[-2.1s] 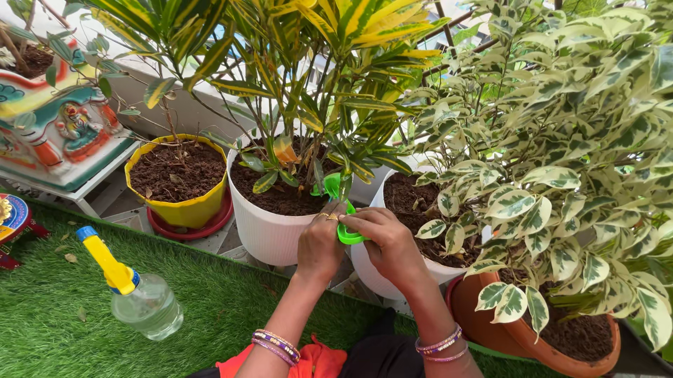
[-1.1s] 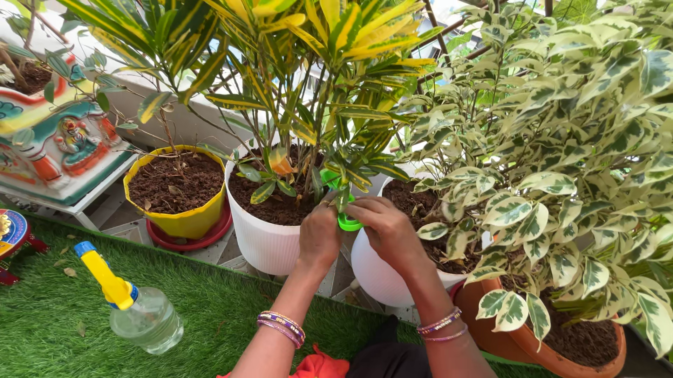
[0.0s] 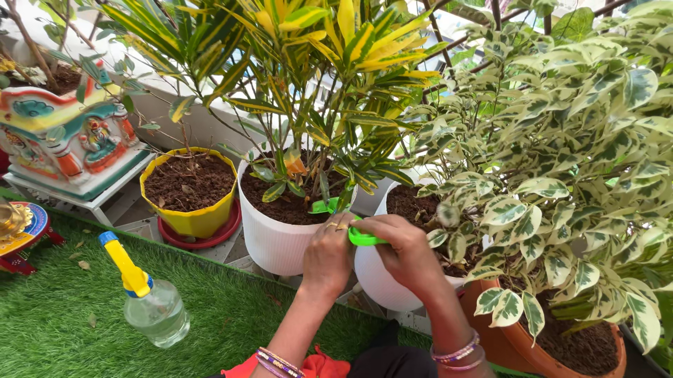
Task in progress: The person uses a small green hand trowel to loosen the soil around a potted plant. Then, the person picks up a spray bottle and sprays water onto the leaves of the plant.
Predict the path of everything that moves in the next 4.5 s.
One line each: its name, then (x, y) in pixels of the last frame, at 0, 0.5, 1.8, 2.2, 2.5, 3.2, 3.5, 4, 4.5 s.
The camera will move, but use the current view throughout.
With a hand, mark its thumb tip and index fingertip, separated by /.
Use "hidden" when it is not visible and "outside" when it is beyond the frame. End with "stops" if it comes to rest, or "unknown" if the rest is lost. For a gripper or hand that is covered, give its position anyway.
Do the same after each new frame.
small green plastic trowel: (346, 218) (331, 220) (289, 220) (279, 209) (274, 203) (278, 213) (278, 213) (281, 214) (285, 216)
left hand: (351, 234)/(351, 217) (338, 234)/(338, 215) (289, 238)/(290, 217) (279, 230)/(280, 209) (269, 223)/(275, 199) (272, 234)/(279, 208) (272, 234)/(278, 210) (276, 235)/(281, 209) (279, 239)/(286, 211)
right hand: (376, 242)/(358, 222) (368, 242)/(353, 220) (315, 254)/(297, 233) (305, 244)/(288, 223) (292, 234)/(279, 212) (295, 246)/(284, 221) (297, 247)/(283, 224) (299, 248)/(287, 225) (304, 251)/(291, 229)

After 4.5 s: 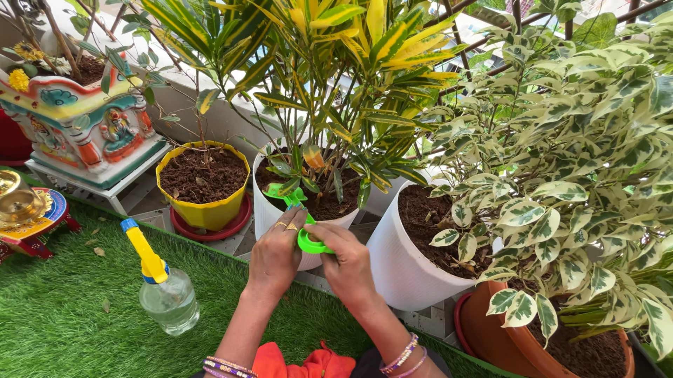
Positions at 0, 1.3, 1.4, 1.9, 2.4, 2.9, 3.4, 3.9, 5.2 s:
small green plastic trowel: (303, 213) (313, 222) (316, 223) (325, 227) (332, 229) (341, 230) (348, 232) (351, 229) (359, 205)
left hand: (296, 235)/(303, 209) (312, 239)/(313, 215) (316, 240)/(318, 216) (323, 242)/(325, 218) (328, 244)/(332, 221) (337, 244)/(340, 223) (346, 247)/(348, 226) (348, 247)/(349, 224) (359, 233)/(355, 211)
right hand: (321, 248)/(310, 226) (335, 252)/(325, 230) (341, 252)/(331, 232) (348, 252)/(339, 232) (355, 258)/(345, 235) (363, 258)/(349, 236) (369, 263)/(355, 241) (370, 264)/(352, 243) (377, 234)/(364, 216)

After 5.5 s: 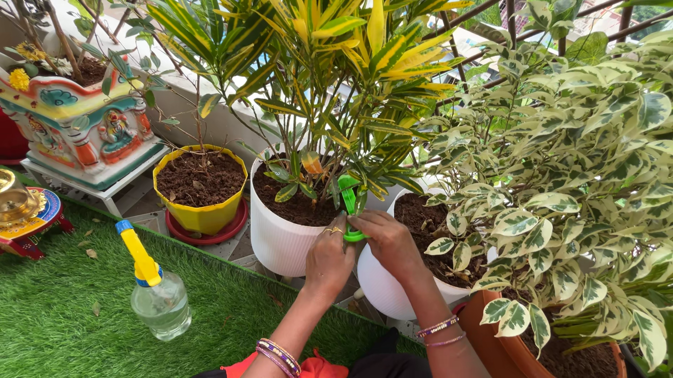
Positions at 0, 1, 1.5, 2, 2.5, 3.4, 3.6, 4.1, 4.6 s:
small green plastic trowel: (350, 206) (352, 224) (342, 235) (330, 237) (319, 240) (296, 231) (296, 226) (291, 221) (286, 212)
left hand: (348, 242)/(342, 217) (351, 265)/(352, 236) (335, 276)/(340, 242) (325, 278)/(331, 244) (318, 280)/(322, 244) (293, 272)/(298, 239) (288, 270)/(297, 236) (284, 263)/(285, 233) (300, 265)/(271, 226)
right hand: (367, 233)/(352, 217) (376, 258)/(363, 235) (362, 268)/(349, 246) (356, 272)/(340, 248) (347, 272)/(335, 246) (319, 267)/(308, 242) (316, 262)/(308, 239) (309, 265)/(299, 233) (296, 258)/(294, 225)

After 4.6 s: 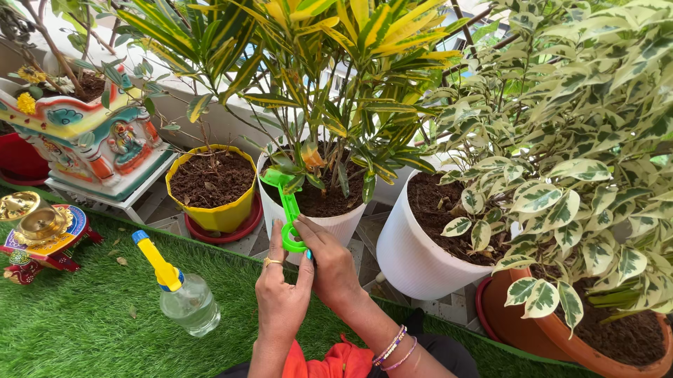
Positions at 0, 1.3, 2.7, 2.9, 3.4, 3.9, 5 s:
small green plastic trowel: (289, 207) (292, 207) (306, 216) (309, 217) (316, 225) (330, 228) (347, 230)
left hand: (309, 260)/(275, 223) (300, 253)/(281, 227) (320, 258)/(298, 232) (323, 261)/(301, 233) (329, 265)/(308, 237) (349, 274)/(327, 239) (365, 276)/(347, 246)
right hand: (305, 252)/(299, 219) (301, 254)/(301, 222) (312, 257)/(312, 223) (317, 259)/(315, 224) (328, 260)/(323, 224) (350, 269)/(339, 236) (367, 275)/(353, 241)

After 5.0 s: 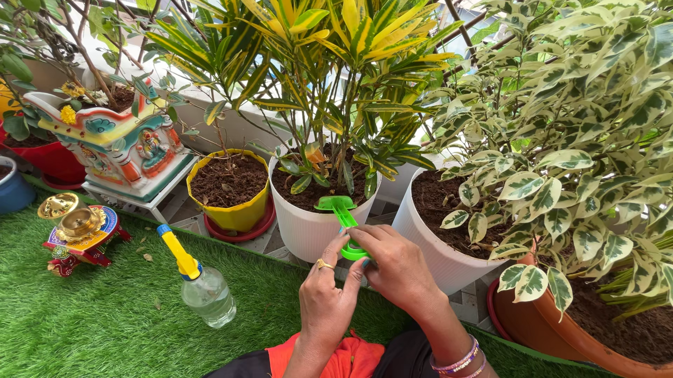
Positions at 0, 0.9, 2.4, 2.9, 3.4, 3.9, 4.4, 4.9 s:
small green plastic trowel: (346, 220) (362, 216) (376, 188) (373, 184) (375, 182) (378, 183) (377, 196) (366, 207)
left hand: (363, 263)/(345, 235) (373, 263)/(357, 233) (379, 234)/(371, 212) (376, 222)/(376, 194) (388, 218)/(384, 190) (388, 218)/(382, 194) (386, 234)/(377, 213) (372, 245)/(362, 220)
right hand: (366, 263)/(352, 230) (382, 258)/(365, 229) (390, 220)/(374, 198) (388, 214)/(377, 190) (384, 205)/(382, 185) (386, 211)/(382, 188) (398, 226)/(380, 204) (387, 242)/(367, 216)

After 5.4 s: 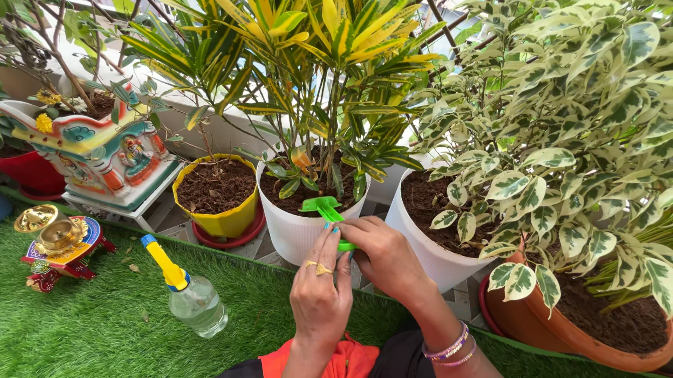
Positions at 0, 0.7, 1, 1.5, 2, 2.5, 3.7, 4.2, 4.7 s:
small green plastic trowel: (331, 217) (312, 216) (311, 216) (296, 208) (301, 209) (317, 219) (343, 220) (352, 219) (357, 217)
left hand: (345, 256)/(334, 228) (337, 262)/(320, 233) (334, 259)/(319, 228) (315, 254)/(300, 224) (330, 246)/(314, 216) (341, 254)/(325, 226) (354, 270)/(338, 245) (361, 269)/(349, 247) (367, 268)/(356, 245)
right hand: (355, 253)/(338, 227) (338, 257)/(324, 230) (332, 254)/(324, 227) (315, 250)/(303, 222) (328, 244)/(321, 216) (343, 252)/(332, 225) (359, 261)/(345, 235) (368, 259)/(350, 235) (374, 256)/(357, 232)

